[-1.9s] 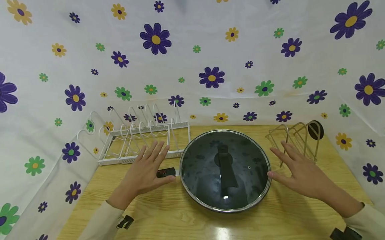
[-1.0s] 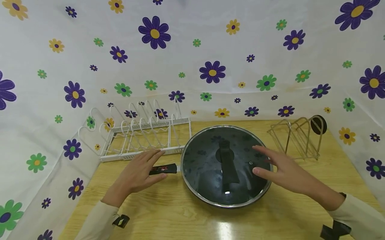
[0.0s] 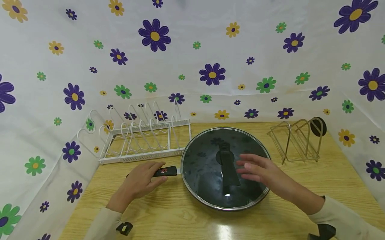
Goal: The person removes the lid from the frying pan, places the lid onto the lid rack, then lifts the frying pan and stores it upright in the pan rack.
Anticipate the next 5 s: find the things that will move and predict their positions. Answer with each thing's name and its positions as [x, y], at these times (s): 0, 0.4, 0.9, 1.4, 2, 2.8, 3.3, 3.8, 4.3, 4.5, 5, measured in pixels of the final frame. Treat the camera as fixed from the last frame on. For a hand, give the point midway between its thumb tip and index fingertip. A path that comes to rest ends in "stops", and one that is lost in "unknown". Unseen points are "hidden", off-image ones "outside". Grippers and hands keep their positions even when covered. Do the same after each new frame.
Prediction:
right hand: [234, 157] [228, 157] [219, 159] [215, 159] [211, 163] [211, 158] [212, 159] [212, 159] [212, 158] [211, 157] [213, 154]

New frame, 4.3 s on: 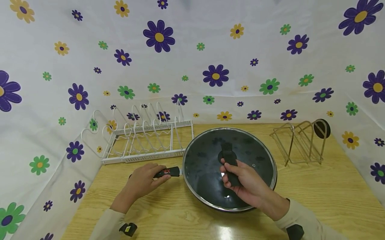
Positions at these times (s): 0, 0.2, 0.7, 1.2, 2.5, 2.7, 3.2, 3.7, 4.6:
glass lid with black handle: [230, 168] [230, 167] [231, 163] [236, 156] [258, 140] [262, 137] [273, 131] [282, 127] [302, 122]
left hand: [164, 170] [164, 170] [165, 167] [167, 161] [186, 139] [189, 137] [200, 133] [207, 128] [222, 121]
right hand: [215, 159] [214, 158] [217, 155] [222, 149] [247, 137] [250, 135] [259, 131] [264, 128] [278, 127]

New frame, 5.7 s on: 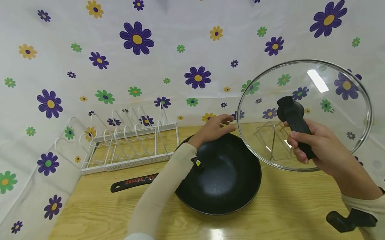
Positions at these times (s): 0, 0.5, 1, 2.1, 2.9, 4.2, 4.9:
glass lid with black handle: [303, 115] [310, 114] [322, 110] [339, 101] [345, 100] [349, 98] [347, 95]
left hand: [226, 123] [233, 122] [237, 122] [250, 124] [257, 123] [260, 123] [260, 123]
right hand: [275, 127] [280, 128] [291, 124] [299, 117] [302, 118] [302, 118] [298, 122]

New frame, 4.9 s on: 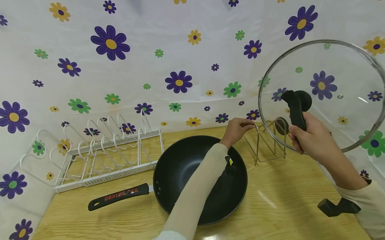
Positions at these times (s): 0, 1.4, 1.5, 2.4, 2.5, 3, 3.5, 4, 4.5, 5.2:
glass lid with black handle: [321, 97] [305, 107] [304, 107] [294, 114] [293, 114] [290, 117] [288, 117] [287, 118] [284, 118] [282, 119]
right hand: [278, 124] [266, 131] [265, 131] [261, 133] [260, 133] [258, 134] [257, 133] [257, 134] [255, 134] [253, 134]

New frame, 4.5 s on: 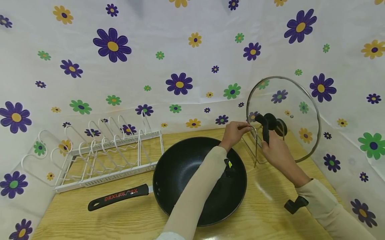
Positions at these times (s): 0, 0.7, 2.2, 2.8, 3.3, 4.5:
glass lid with black handle: [284, 120] [281, 121] [276, 121] [274, 122] [271, 122] [270, 123]
right hand: [254, 135] [253, 135] [249, 137] [246, 139] [245, 141] [242, 140]

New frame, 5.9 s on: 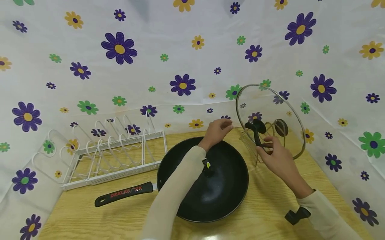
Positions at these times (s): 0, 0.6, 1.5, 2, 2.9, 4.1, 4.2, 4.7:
left hand: [224, 124] [198, 134] [140, 174] [133, 182] [134, 185] stops
right hand: [250, 141] [253, 142] [234, 150] [224, 155] [226, 149] [228, 151] [227, 151] [226, 148]

